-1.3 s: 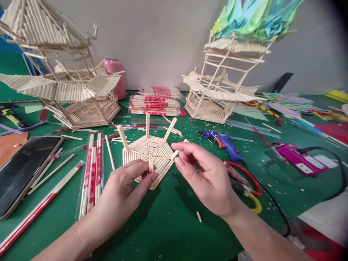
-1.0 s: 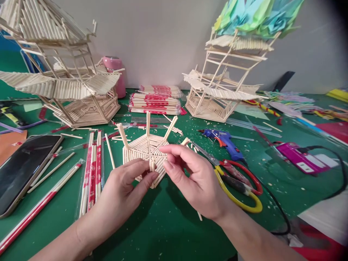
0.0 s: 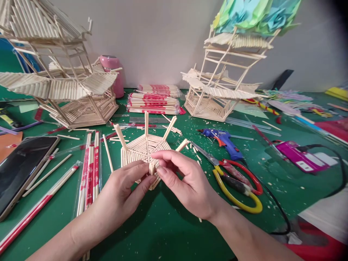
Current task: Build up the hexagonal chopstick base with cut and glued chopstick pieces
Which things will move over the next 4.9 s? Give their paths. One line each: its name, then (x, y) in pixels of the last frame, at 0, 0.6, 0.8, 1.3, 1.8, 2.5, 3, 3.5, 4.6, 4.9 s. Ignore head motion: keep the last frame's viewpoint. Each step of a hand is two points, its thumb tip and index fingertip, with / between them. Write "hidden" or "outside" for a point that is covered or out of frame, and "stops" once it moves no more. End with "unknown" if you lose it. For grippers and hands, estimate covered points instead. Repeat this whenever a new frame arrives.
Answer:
right hand: (160, 170)/(151, 159) (150, 173)/(144, 171) (149, 175)/(142, 173) (149, 176)/(144, 175) (150, 176)/(145, 175) (149, 184)/(142, 172) (150, 179)/(143, 182) (150, 181)/(142, 170) (165, 163)/(157, 159) (166, 162)/(157, 160)

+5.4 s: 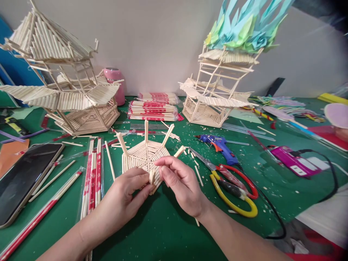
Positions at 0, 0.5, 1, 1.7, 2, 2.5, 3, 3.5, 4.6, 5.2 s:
left hand: (151, 184)/(155, 194) (152, 186)/(159, 191) (149, 186)/(151, 195) (160, 175)/(166, 181) (158, 171)/(163, 179) (159, 170)/(162, 179) (159, 171)/(164, 180) (159, 171)/(163, 180) stops
right hand: (164, 169)/(155, 167) (148, 185)/(145, 177) (147, 184)/(143, 186) (151, 182)/(149, 189) (150, 181)/(149, 187) (151, 181)/(151, 191) stops

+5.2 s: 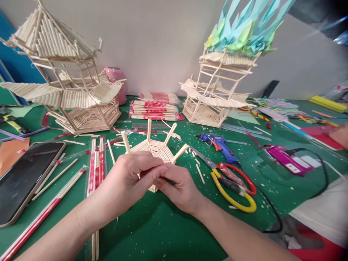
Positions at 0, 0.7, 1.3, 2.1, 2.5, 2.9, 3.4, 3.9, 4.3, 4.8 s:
short bundle of cut chopsticks: hidden (155, 181) (155, 175) stops
left hand: (163, 167)/(166, 177) (160, 170)/(163, 160) (141, 180)/(150, 185) (143, 182)/(150, 188) stops

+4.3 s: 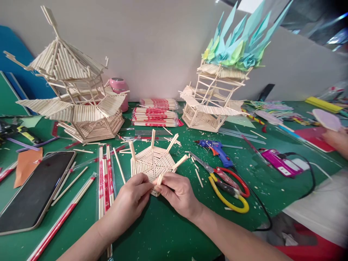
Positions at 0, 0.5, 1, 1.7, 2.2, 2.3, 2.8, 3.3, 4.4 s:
left hand: (149, 189)/(155, 194) (149, 189)/(155, 195) (149, 188)/(154, 196) (167, 180)/(170, 187) (166, 181)/(166, 192) stops
right hand: (156, 185)/(155, 194) (156, 186)/(154, 194) (156, 187)/(153, 193) (158, 187)/(153, 192) (167, 180)/(158, 184) (166, 181)/(159, 187) (160, 192)/(158, 196) (159, 189)/(154, 195) (160, 189)/(156, 195)

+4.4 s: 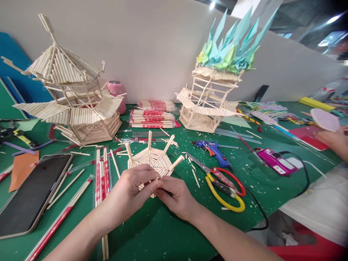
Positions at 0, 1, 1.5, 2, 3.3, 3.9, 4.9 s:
left hand: (160, 180)/(161, 190) (164, 188)/(163, 188) (159, 182)/(156, 195) (159, 182)/(158, 194) (160, 183)/(162, 191) stops

